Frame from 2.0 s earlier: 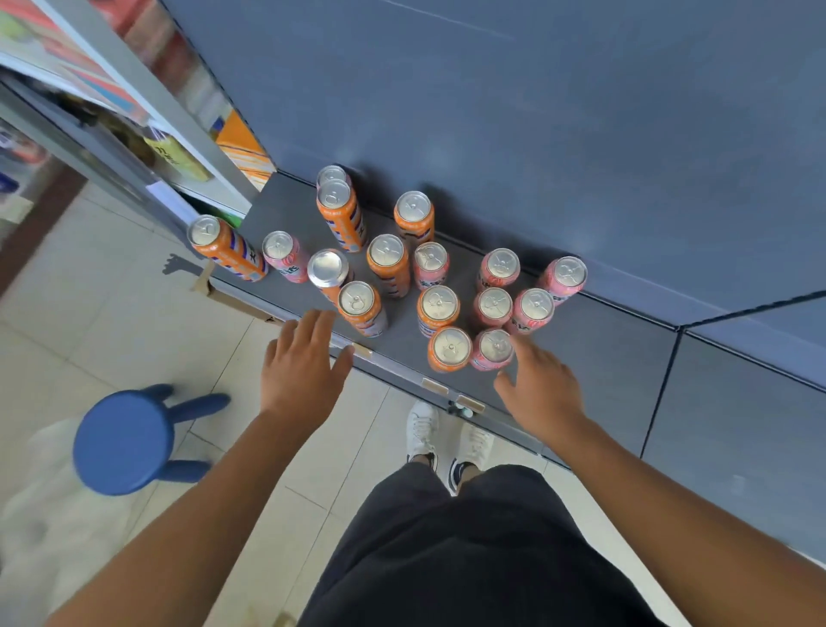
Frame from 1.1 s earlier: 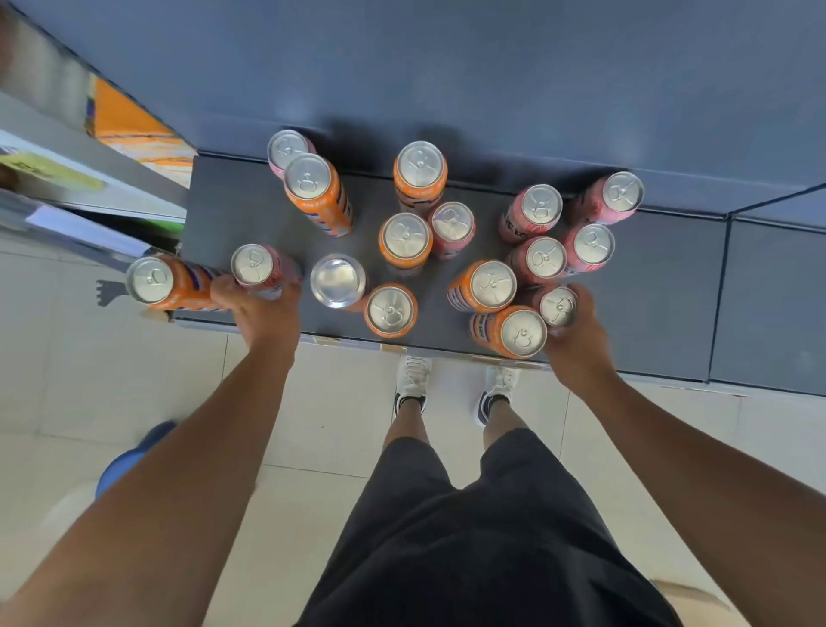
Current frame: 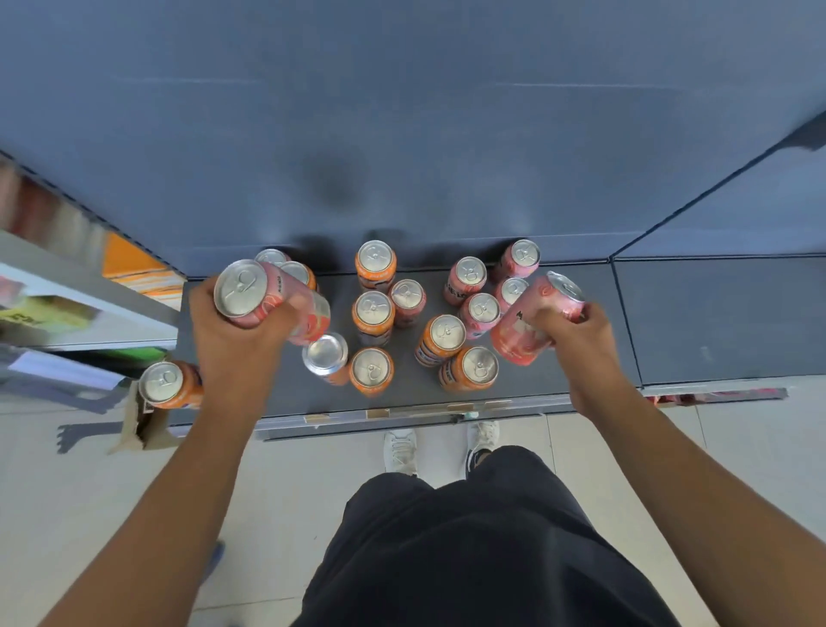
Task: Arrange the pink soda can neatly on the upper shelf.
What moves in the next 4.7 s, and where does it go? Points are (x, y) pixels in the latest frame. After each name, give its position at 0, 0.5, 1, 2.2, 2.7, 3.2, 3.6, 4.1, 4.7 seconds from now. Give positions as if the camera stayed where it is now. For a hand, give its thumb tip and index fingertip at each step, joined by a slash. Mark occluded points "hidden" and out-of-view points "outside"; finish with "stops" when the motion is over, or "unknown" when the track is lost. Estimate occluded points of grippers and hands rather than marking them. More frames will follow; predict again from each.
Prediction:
pink soda can: (271, 300) (437, 329) (682, 374) outside outside outside outside outside outside
pink soda can: (536, 318) (564, 342) (755, 386) outside outside outside outside outside outside
left hand: (296, 301)/(244, 272) (448, 296)/(445, 290) (675, 391)/(660, 351) outside outside outside outside outside outside
right hand: (527, 314)/(549, 300) (578, 303)/(547, 304) (784, 371)/(707, 356) outside outside outside outside outside outside

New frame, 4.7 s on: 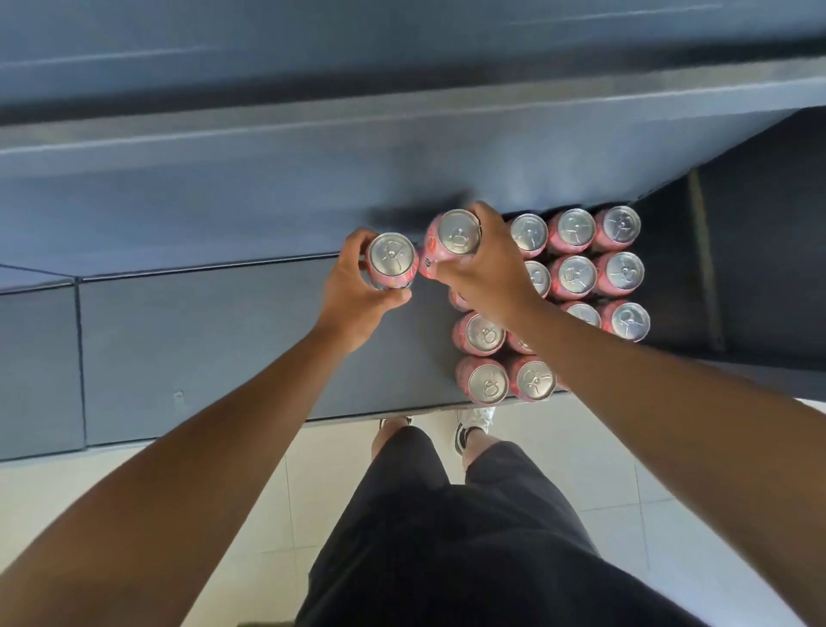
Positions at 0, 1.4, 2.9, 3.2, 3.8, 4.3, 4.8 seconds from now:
pink soda can: (450, 242) (427, 253) stops
left hand: (412, 295)/(384, 247) (378, 330)/(361, 282) outside outside outside outside outside
right hand: (430, 266)/(454, 234) (456, 308)/(453, 267) outside outside outside outside outside

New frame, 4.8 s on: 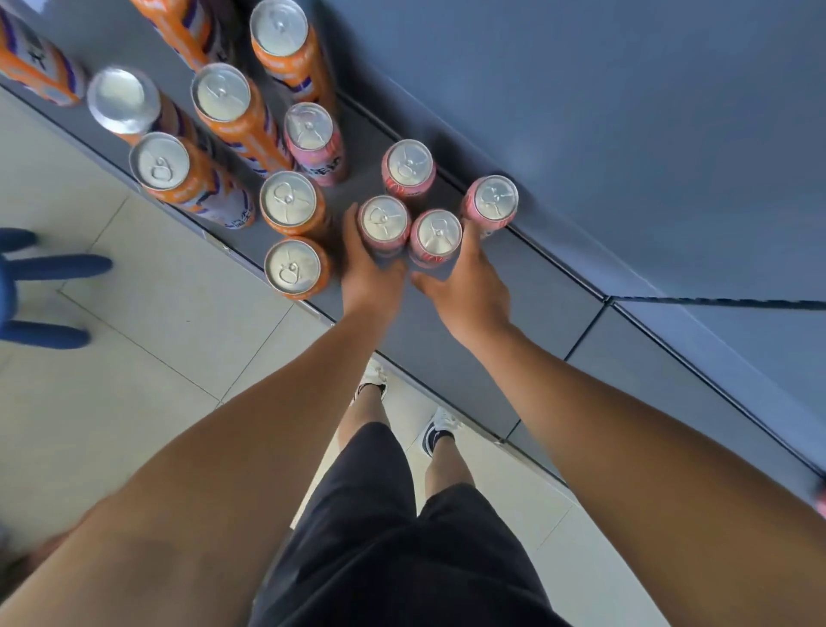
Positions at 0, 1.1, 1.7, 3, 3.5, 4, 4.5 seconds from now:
pink soda can: (383, 226) (444, 327) (614, 491) outside outside outside outside
pink soda can: (435, 238) (594, 357) outside outside outside outside outside
left hand: (405, 258)/(364, 207) (491, 336)/(450, 294) (678, 529)/(650, 424) outside outside outside outside
right hand: (411, 272)/(463, 216) (609, 317)/(574, 323) (793, 599)/outside outside outside outside outside

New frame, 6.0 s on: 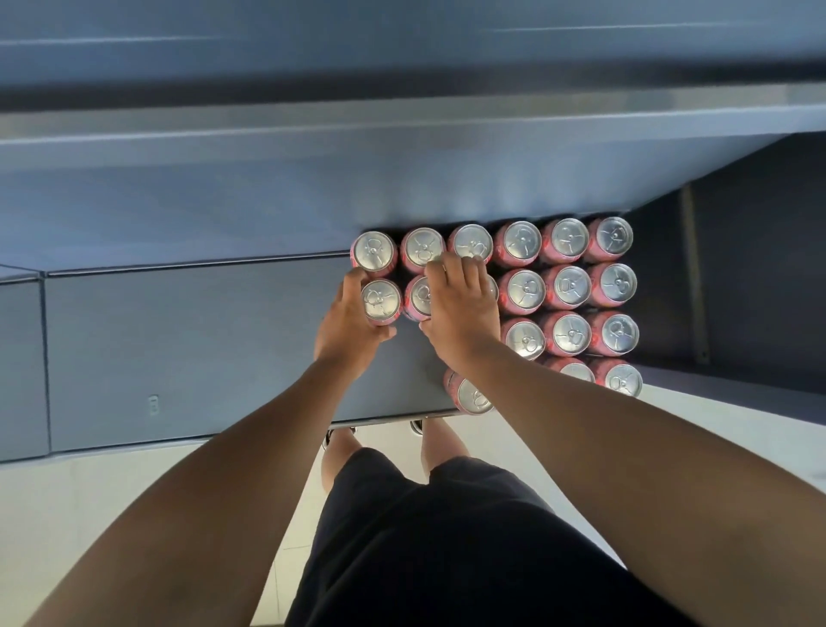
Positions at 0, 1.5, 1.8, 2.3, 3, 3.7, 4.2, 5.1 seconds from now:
left hand: (393, 328)/(368, 276) (80, 489)/(13, 450) outside outside outside outside outside outside
right hand: (428, 325)/(436, 271) (144, 435)/(118, 384) outside outside outside outside outside outside

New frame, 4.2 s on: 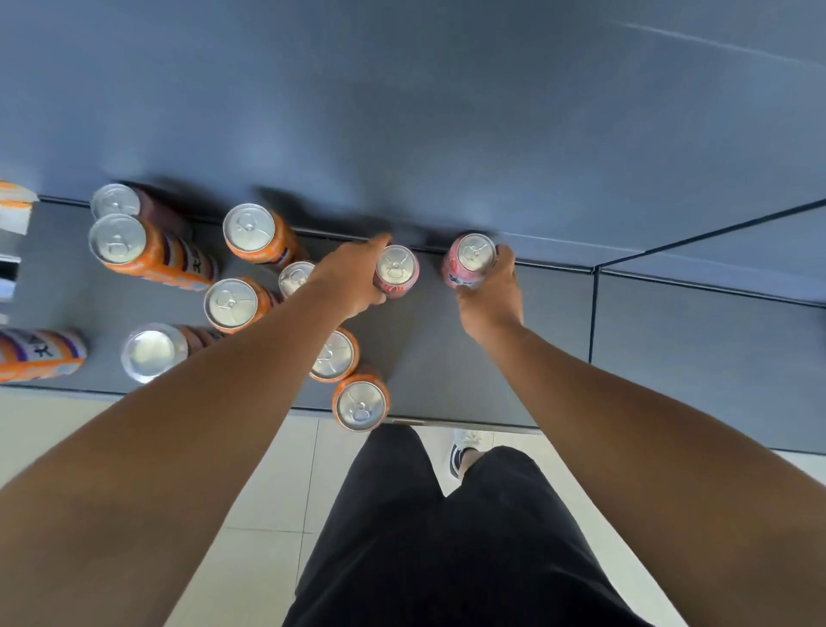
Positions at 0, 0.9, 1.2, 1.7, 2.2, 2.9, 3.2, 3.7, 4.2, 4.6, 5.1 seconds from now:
pink soda can: (395, 270) (451, 277) (518, 293) (815, 445) outside outside outside outside outside outside outside
pink soda can: (469, 260) (527, 296) (619, 307) outside outside outside outside outside outside outside outside
left hand: (384, 304)/(385, 239) (471, 315)/(455, 241) (571, 304)/(556, 249) outside outside outside outside outside outside outside outside
right hand: (463, 288)/(484, 257) (517, 284)/(552, 268) (619, 286)/(623, 271) outside outside outside outside outside outside outside outside

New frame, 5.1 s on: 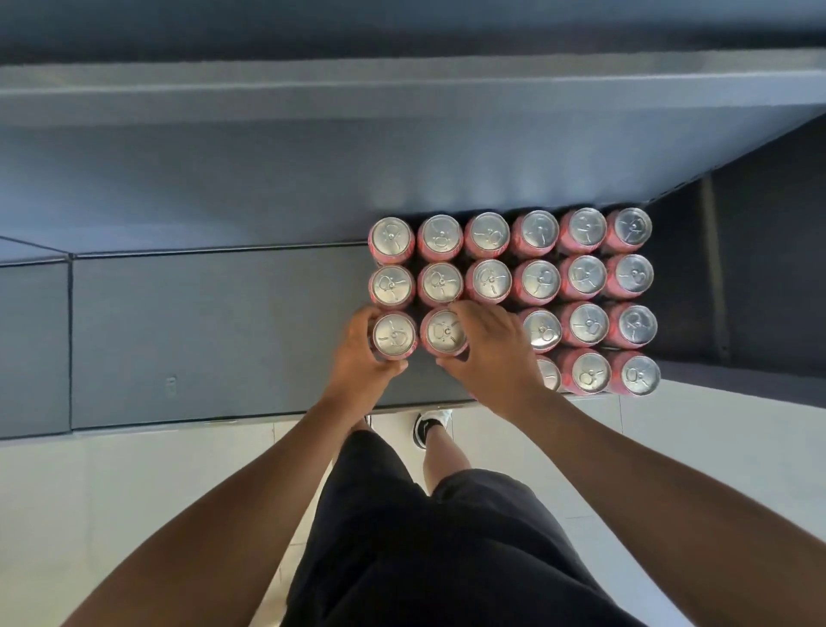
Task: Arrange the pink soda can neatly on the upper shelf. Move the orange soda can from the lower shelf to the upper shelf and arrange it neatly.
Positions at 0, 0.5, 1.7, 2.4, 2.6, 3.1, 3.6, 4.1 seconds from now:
left hand: (405, 364)/(387, 315) (404, 363)/(387, 314) outside outside outside outside outside outside
right hand: (439, 365)/(457, 314) (435, 363)/(453, 312) outside outside outside outside outside outside

